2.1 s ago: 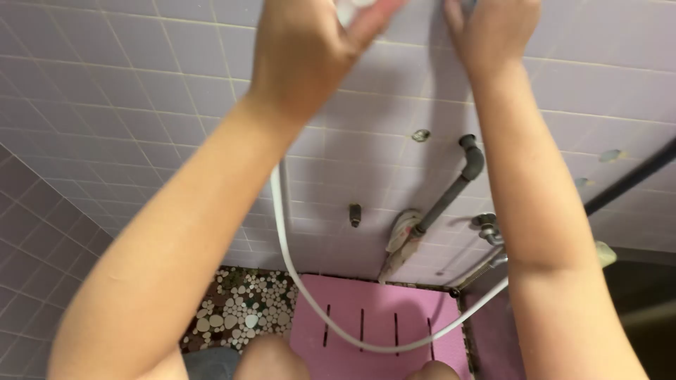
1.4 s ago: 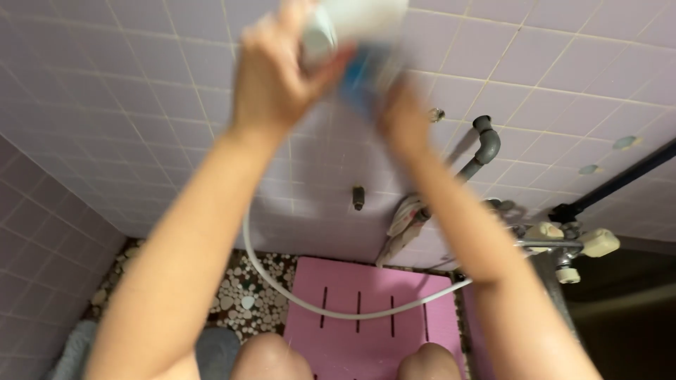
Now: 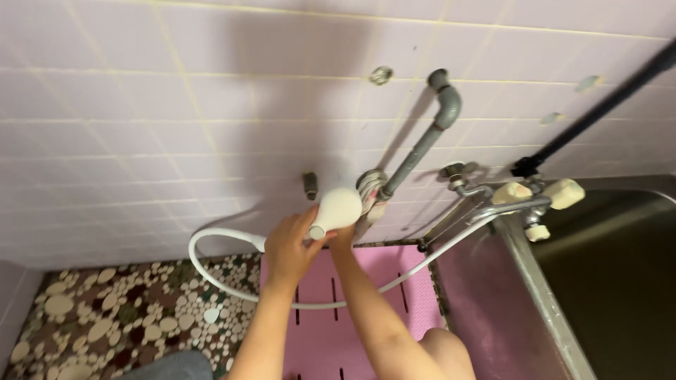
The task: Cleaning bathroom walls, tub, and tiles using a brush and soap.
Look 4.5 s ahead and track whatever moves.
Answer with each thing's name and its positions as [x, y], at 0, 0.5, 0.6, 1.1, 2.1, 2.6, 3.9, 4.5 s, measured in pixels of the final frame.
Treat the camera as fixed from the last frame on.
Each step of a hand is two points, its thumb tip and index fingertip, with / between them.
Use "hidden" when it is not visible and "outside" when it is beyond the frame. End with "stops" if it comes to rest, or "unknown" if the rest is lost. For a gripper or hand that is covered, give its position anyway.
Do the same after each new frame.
white shower head with hose: [336, 211] [450, 159] [461, 144] [484, 136] [521, 60] [516, 65] [434, 259] [424, 253]
blue and white scrub brush: [406, 99] [455, 104] [426, 184] [495, 148] [546, 110] [535, 114] [463, 194] [444, 192]
left hand: [332, 234]/[316, 207] [434, 194]/[426, 153] [444, 180]/[439, 138] [469, 166]/[461, 122] [512, 82]/[494, 55] [510, 85]/[489, 60] [423, 276]/[418, 247] [413, 269]/[409, 241]
right hand: [330, 224]/[340, 211] [427, 164]/[435, 154] [414, 178]/[423, 168] [456, 151]/[473, 153] [522, 102]/[523, 112] [514, 106]/[516, 126] [443, 194]/[442, 195] [432, 198]/[431, 200]

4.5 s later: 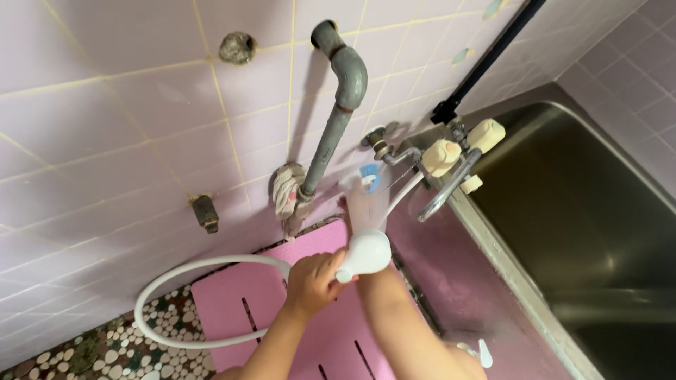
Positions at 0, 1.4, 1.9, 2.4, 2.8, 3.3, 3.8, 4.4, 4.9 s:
white shower head with hose: [365, 254] [549, 313] [449, 289] [396, 294] [421, 289] stops
blue and white scrub brush: [369, 177] outside [401, 320] [370, 356] stops
Lux pump bottle with white collar: [472, 355] [472, 355] [472, 355] [472, 355] [474, 355] [437, 322] [486, 346] [606, 355] outside
cream faucet knob: [486, 135] [486, 135] [486, 135] [486, 135] [486, 135] [469, 130] [449, 118] [530, 110] outside
left hand: [358, 277]/[345, 249] [554, 333]/[551, 300] [456, 311]/[453, 287] [390, 305]/[398, 290] [452, 330]/[472, 306] [503, 145]/[486, 122] [480, 177]/[494, 158] outside/[637, 334] outside
right hand: [357, 179]/[357, 180] outside [409, 333]/[406, 311] [488, 377]/[481, 352] [478, 359]/[490, 349] [449, 336]/[460, 326] [493, 348]/[506, 339] outside outside

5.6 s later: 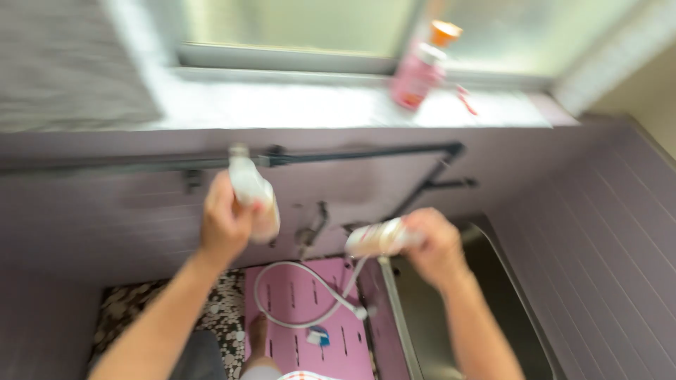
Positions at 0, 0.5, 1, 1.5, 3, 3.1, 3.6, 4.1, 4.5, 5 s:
Lux pump bottle with white collar: [257, 204] [181, 42] [169, 24] [169, 31] hidden hidden hidden hidden hidden hidden
Lux pump bottle with beige collar: [378, 239] [233, 34] [231, 37] [219, 40] hidden hidden hidden hidden hidden hidden
left hand: [262, 198]/[248, 177] outside [207, 64]/[165, 26] [203, 77]/[168, 38] [409, 368]/[440, 379] outside outside outside outside outside
right hand: [398, 238]/[406, 223] outside [211, 31]/[258, 7] [211, 58]/[232, 22] outside outside outside outside outside outside

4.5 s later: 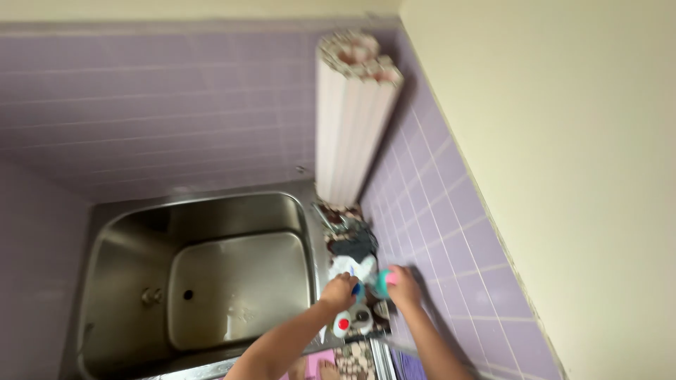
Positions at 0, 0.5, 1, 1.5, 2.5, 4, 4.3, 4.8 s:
teal bleach bottle with blue cap: [356, 289] outside hidden hidden hidden hidden hidden hidden
green bottle with pink cap: [384, 283] [255, 335] outside hidden hidden hidden hidden hidden
left hand: [351, 295]/[353, 284] outside unknown
right hand: [388, 282]/[389, 269] [259, 315]/[256, 293] outside unknown

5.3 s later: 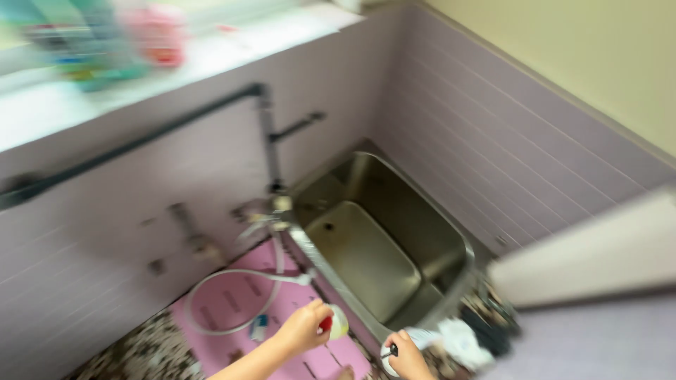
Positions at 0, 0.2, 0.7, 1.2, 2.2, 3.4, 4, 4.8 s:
yellow bottle with red cap: [334, 323] [232, 296] outside outside outside hidden hidden hidden
clear bottle with black pump: [393, 359] [289, 310] outside outside outside stops
pink and white Lux refill pouch: [423, 338] hidden hidden hidden hidden [410, 338] [395, 328] [410, 301]
left hand: [325, 331]/[327, 319] [211, 309]/[209, 291] outside outside outside [307, 300]/[314, 271] [326, 314]/[332, 290] [381, 310]/[380, 309]
right hand: [391, 354]/[388, 344] [305, 317]/[298, 310] outside outside [250, 234]/[251, 223] [394, 345]/[403, 338] [398, 331]/[396, 330] [439, 375]/[450, 374]

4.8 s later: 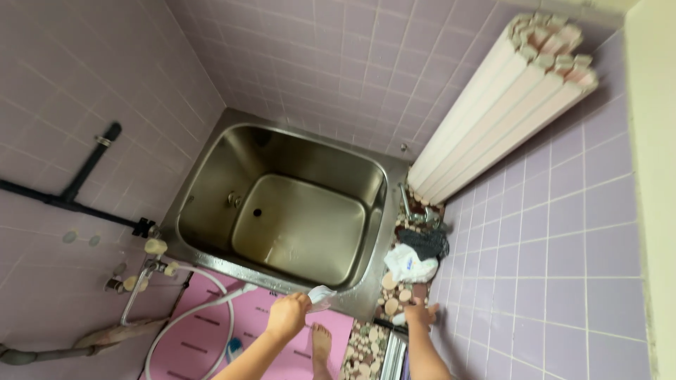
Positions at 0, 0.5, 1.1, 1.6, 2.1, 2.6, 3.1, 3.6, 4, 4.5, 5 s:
pink and white Lux refill pouch: [319, 296] [291, 305] [170, 303] outside outside hidden outside hidden hidden hidden hidden
small Lux tube: [433, 313] [423, 313] [213, 267] outside hidden outside hidden hidden hidden hidden hidden
left hand: [307, 307]/[305, 307] [286, 313]/[286, 314] [139, 308]/[142, 304] unknown
right hand: [403, 305]/[412, 297] [414, 313]/[419, 315] [251, 254]/[251, 247] outside outside outside outside [132, 347]/[118, 321] [352, 365]/[360, 347] [420, 337]/[427, 325] [410, 253]/[416, 241]

